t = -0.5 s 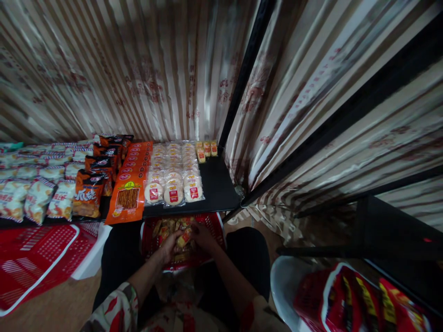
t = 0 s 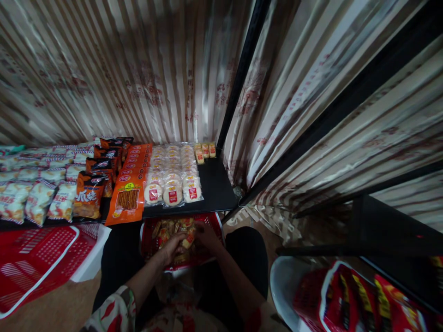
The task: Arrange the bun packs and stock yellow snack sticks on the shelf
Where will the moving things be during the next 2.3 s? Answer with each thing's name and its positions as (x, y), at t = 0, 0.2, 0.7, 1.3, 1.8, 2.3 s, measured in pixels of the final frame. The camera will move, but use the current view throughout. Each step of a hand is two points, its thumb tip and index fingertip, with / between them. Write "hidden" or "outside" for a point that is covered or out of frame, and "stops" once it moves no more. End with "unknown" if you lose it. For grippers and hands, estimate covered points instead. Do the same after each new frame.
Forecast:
small yellow snack pack with red label: (188, 240) (189, 239) (204, 222) (211, 198) (215, 187) (218, 178)
left hand: (188, 236)/(189, 234) (192, 238)/(191, 237) (204, 232)/(204, 229) (207, 207)/(209, 201) (214, 194)/(215, 192) (217, 187)/(216, 183)

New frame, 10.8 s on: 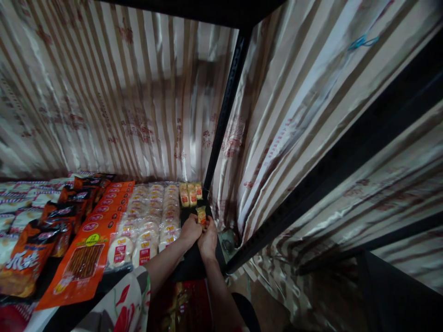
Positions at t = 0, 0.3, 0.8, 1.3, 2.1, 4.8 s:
small yellow snack pack with red label: (201, 216) (202, 207) (202, 198) stops
left hand: (201, 225)/(201, 220) (200, 215)/(201, 213) (199, 206)/(196, 203) (198, 205)/(198, 204) (194, 203)/(193, 200) (160, 305)/(166, 302)
right hand: (204, 228)/(207, 214) (204, 217)/(207, 208) (203, 207)/(206, 200) (202, 205)/(199, 202) (201, 206)/(199, 201) unknown

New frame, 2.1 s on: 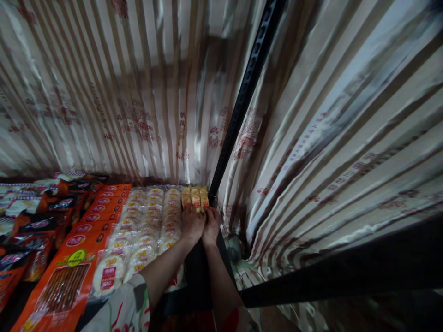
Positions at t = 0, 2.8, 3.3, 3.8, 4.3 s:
left hand: (199, 213)/(197, 208) outside/(164, 331) (154, 327)/(162, 328) (154, 328)/(162, 329) outside/(176, 321)

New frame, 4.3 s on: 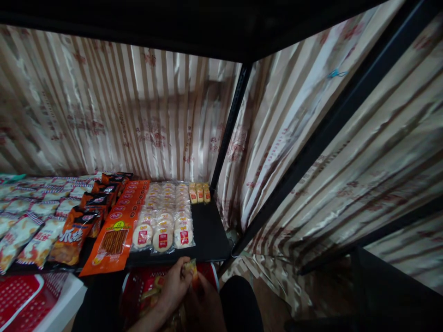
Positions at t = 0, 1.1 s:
small yellow snack pack with red label: (191, 272) (208, 239)
left hand: (188, 272)/(190, 262) (201, 236)/(204, 229)
right hand: (191, 286)/(191, 273) (208, 247)/(212, 238)

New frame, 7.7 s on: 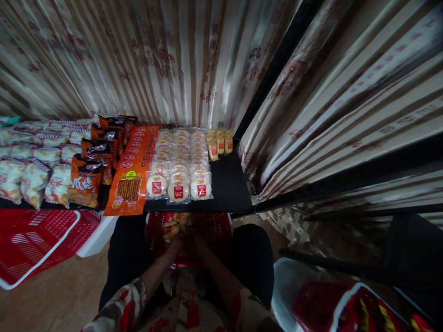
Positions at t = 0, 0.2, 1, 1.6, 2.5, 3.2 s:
small yellow snack pack with red label: hidden hidden (189, 230) (193, 234) (206, 241) (222, 218)

